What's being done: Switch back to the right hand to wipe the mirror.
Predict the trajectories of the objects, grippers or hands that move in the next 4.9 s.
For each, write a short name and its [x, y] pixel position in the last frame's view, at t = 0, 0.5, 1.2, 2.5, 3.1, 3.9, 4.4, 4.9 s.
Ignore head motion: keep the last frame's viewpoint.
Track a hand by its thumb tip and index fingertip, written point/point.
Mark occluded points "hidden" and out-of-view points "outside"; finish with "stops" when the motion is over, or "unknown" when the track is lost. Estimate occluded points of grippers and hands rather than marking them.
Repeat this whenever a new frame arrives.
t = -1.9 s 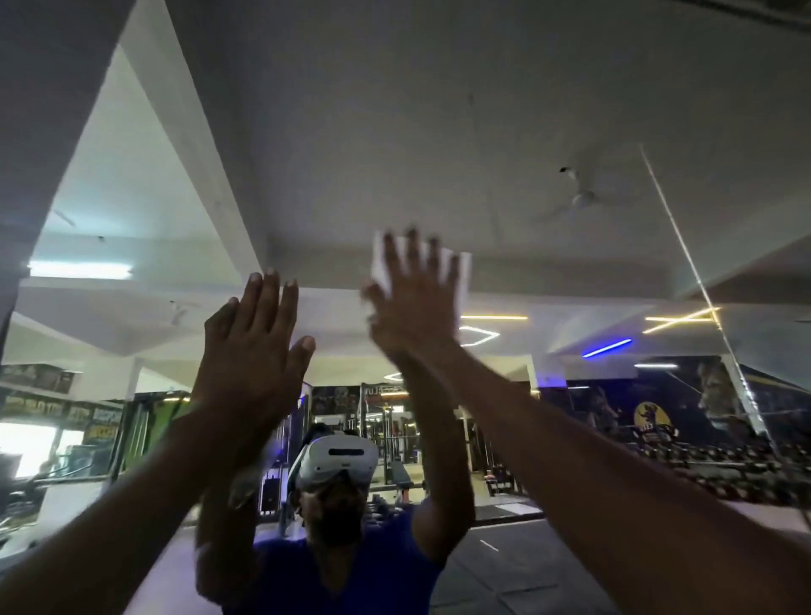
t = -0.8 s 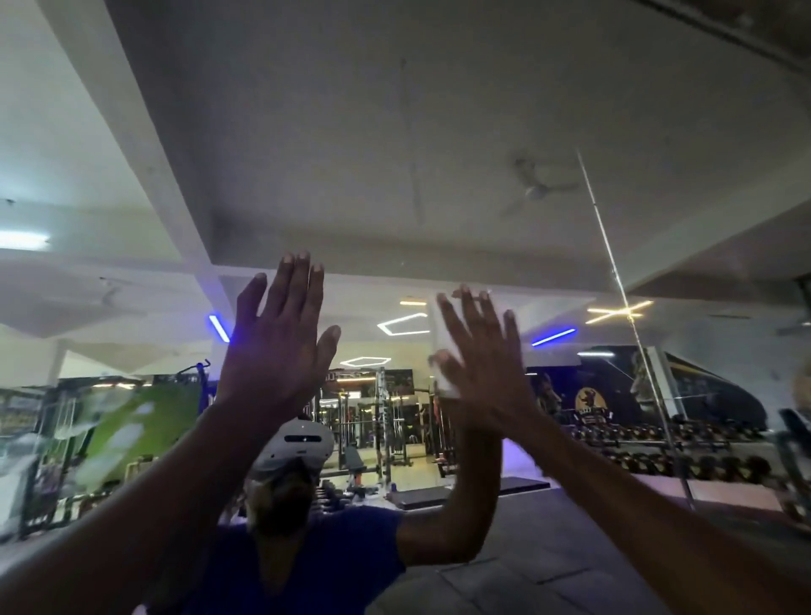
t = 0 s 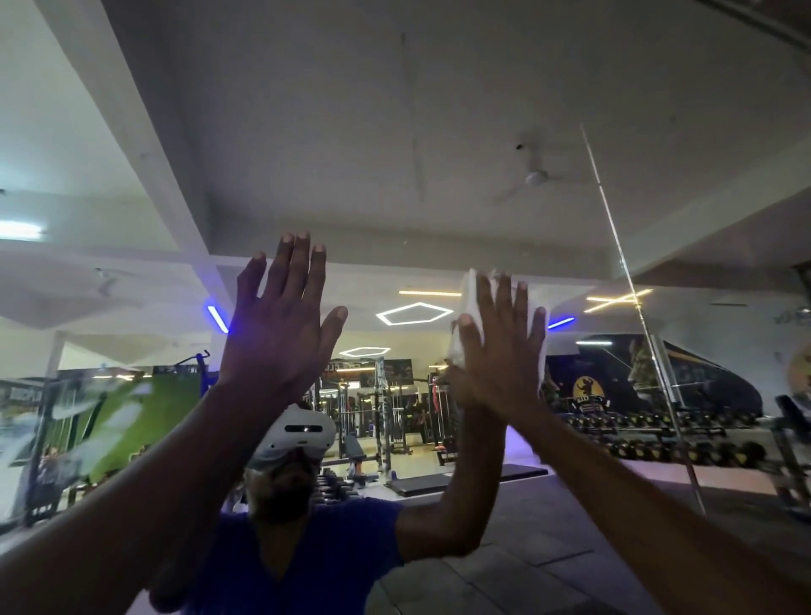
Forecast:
folded white paper towel: [499, 325] [508, 307] [456, 309] [288, 246] [260, 211] outside [94, 443] [125, 410]
left hand: [341, 301]/[312, 244] [347, 308]/[315, 249] [294, 337]/[298, 273] outside outside outside outside outside
right hand: [470, 312]/[486, 275] [478, 286]/[501, 257] [417, 315]/[425, 259] [212, 241]/[259, 193] [190, 204]/[235, 166] outside [12, 491]/[3, 399] [67, 455]/[46, 372]

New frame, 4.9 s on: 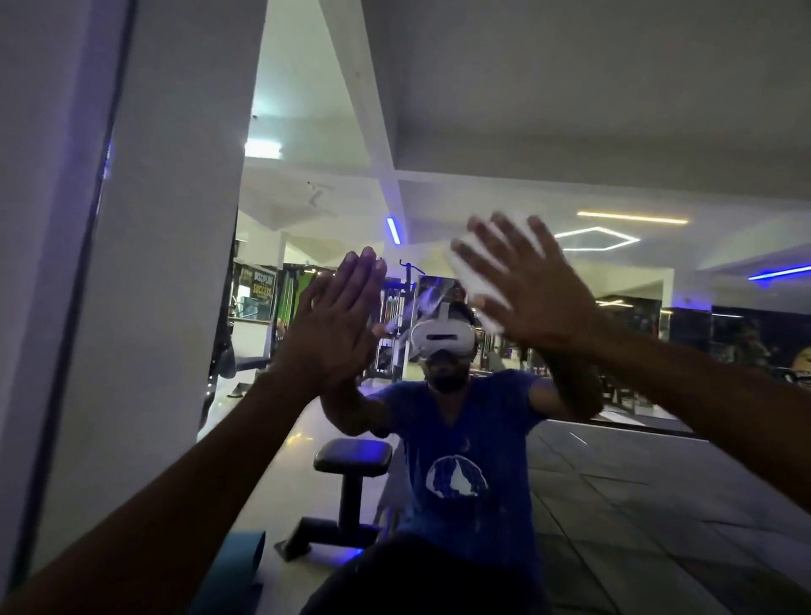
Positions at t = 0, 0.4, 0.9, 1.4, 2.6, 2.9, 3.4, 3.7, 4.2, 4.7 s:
folded white paper towel: [507, 273] [495, 378] [493, 354] [552, 373] [755, 608] outside outside outside outside outside
left hand: [386, 314]/[377, 266] [384, 322]/[378, 264] [376, 331]/[371, 277] [371, 335]/[368, 279] [473, 568]/[454, 494] outside/[460, 596] outside outside outside outside/[124, 603]
right hand: [473, 296]/[460, 242] [450, 396]/[450, 330] [435, 366]/[461, 296] [507, 374]/[522, 315] [692, 581]/[765, 556] outside outside outside outside outside

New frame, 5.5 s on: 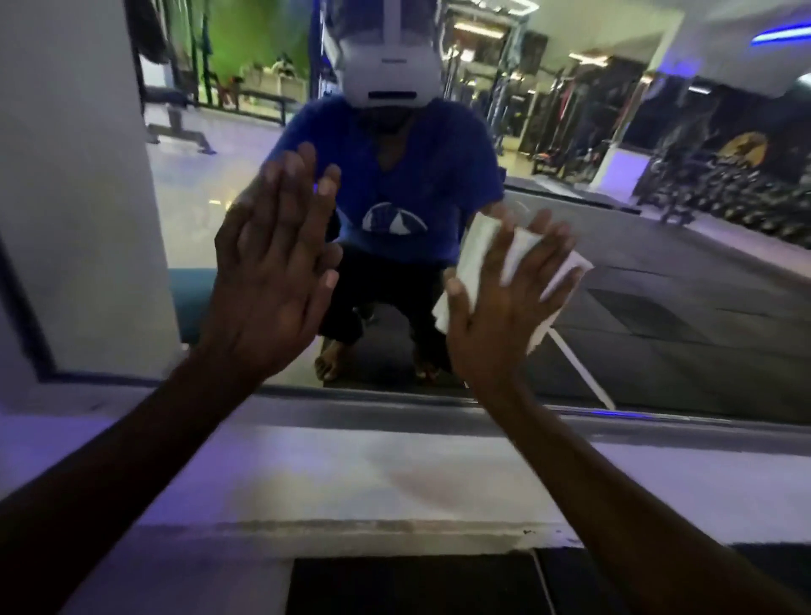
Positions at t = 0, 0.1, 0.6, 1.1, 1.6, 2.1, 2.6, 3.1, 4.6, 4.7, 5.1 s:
folded white paper towel: [509, 287] [478, 298] [636, 223] [690, 86] [677, 19] outside outside outside outside outside outside
left hand: [324, 259]/[310, 179] [356, 258]/[345, 180] [520, 68]/outside [504, 91]/outside [434, 57]/outside outside outside outside outside outside outside
right hand: [458, 269]/[515, 219] [415, 294]/[447, 232] [579, 213]/[641, 161] [604, 69]/outside [573, 9]/outside outside outside outside outside outside outside

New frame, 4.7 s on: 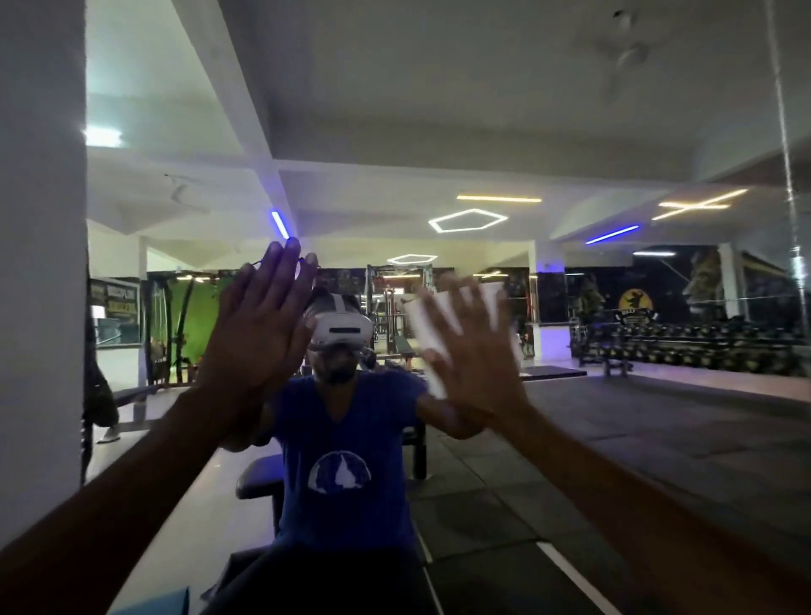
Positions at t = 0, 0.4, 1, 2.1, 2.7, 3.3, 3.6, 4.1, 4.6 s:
folded white paper towel: [464, 336] [401, 294] [353, 250] [333, 173] [541, 161] [473, 177] [295, 277] [158, 254] [88, 122]
left hand: [307, 315]/[304, 259] [293, 318]/[298, 258] [179, 321]/[178, 250] [115, 251]/[75, 172] [336, 211]/[319, 156] [286, 243]/[270, 183] [114, 292]/[90, 234] outside outside
right hand: [418, 343]/[428, 288] [353, 294]/[361, 239] [314, 257]/[306, 202] [295, 180]/[302, 128] [506, 143]/[529, 124] [431, 151]/[463, 125] [255, 298]/[240, 243] [112, 269]/[88, 217] [32, 138]/[28, 85]

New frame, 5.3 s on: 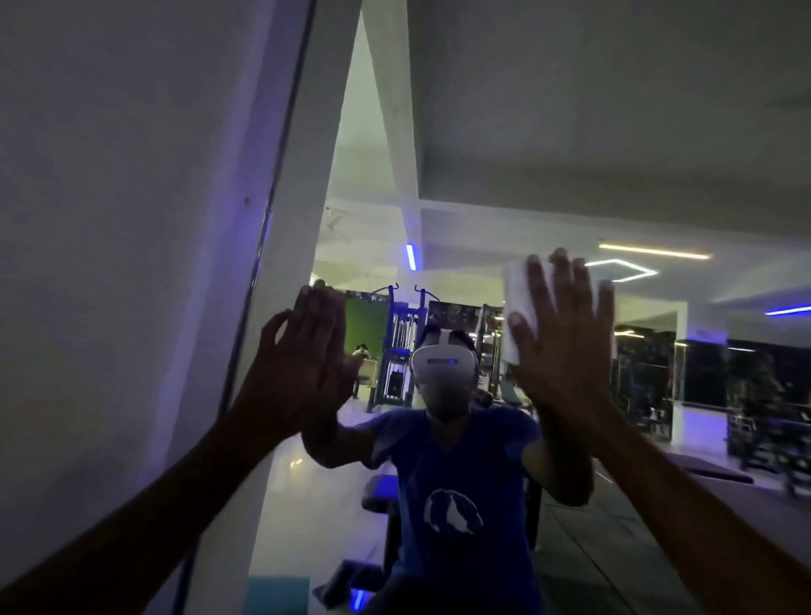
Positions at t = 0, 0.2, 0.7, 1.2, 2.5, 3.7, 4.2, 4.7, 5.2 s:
folded white paper towel: [559, 313] [467, 396] [518, 445] [588, 476] [586, 494] [548, 423] [631, 357] [472, 381] [390, 506]
left hand: [345, 343]/[328, 295] [332, 399]/[326, 345] [397, 444]/[384, 385] [443, 450]/[422, 387] [445, 463]/[426, 399] [321, 452]/[314, 392] [369, 410]/[351, 353] [353, 429]/[345, 367] [312, 589]/[288, 512]
right hand: [513, 309]/[539, 258] [422, 388]/[460, 334] [469, 447]/[493, 384] [531, 487]/[548, 418] [521, 490]/[562, 425] [491, 422]/[522, 368] [573, 350]/[598, 298] [429, 385]/[438, 329] [352, 525]/[353, 459]

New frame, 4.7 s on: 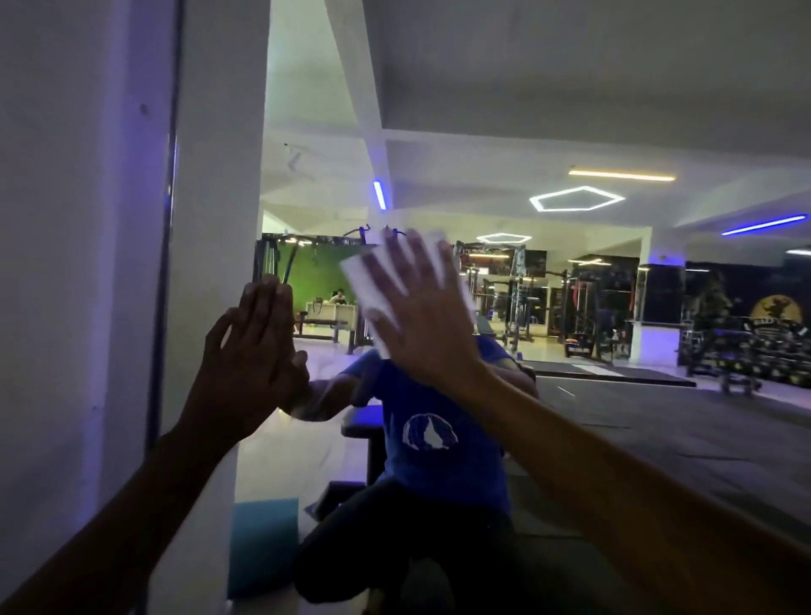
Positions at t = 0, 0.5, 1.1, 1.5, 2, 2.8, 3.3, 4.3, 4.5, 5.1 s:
folded white paper towel: [408, 292] [336, 415] [445, 588] outside outside outside [262, 575] [365, 347] [310, 343] [228, 271]
left hand: [293, 348]/[278, 288] [268, 493]/[236, 430] outside/[254, 578] outside/[252, 581] outside/[261, 582] outside/[116, 581] outside/[116, 586] [141, 448]/[128, 383] [126, 423]/[124, 365] [133, 296]/[148, 245]
right hand: [364, 298]/[370, 242] [299, 434]/[295, 376] [414, 601]/[417, 538] outside/[394, 596] outside/[431, 598] outside/[221, 588] [222, 598]/[244, 534] [318, 354]/[339, 299] [269, 338]/[302, 285] [181, 284]/[184, 232]

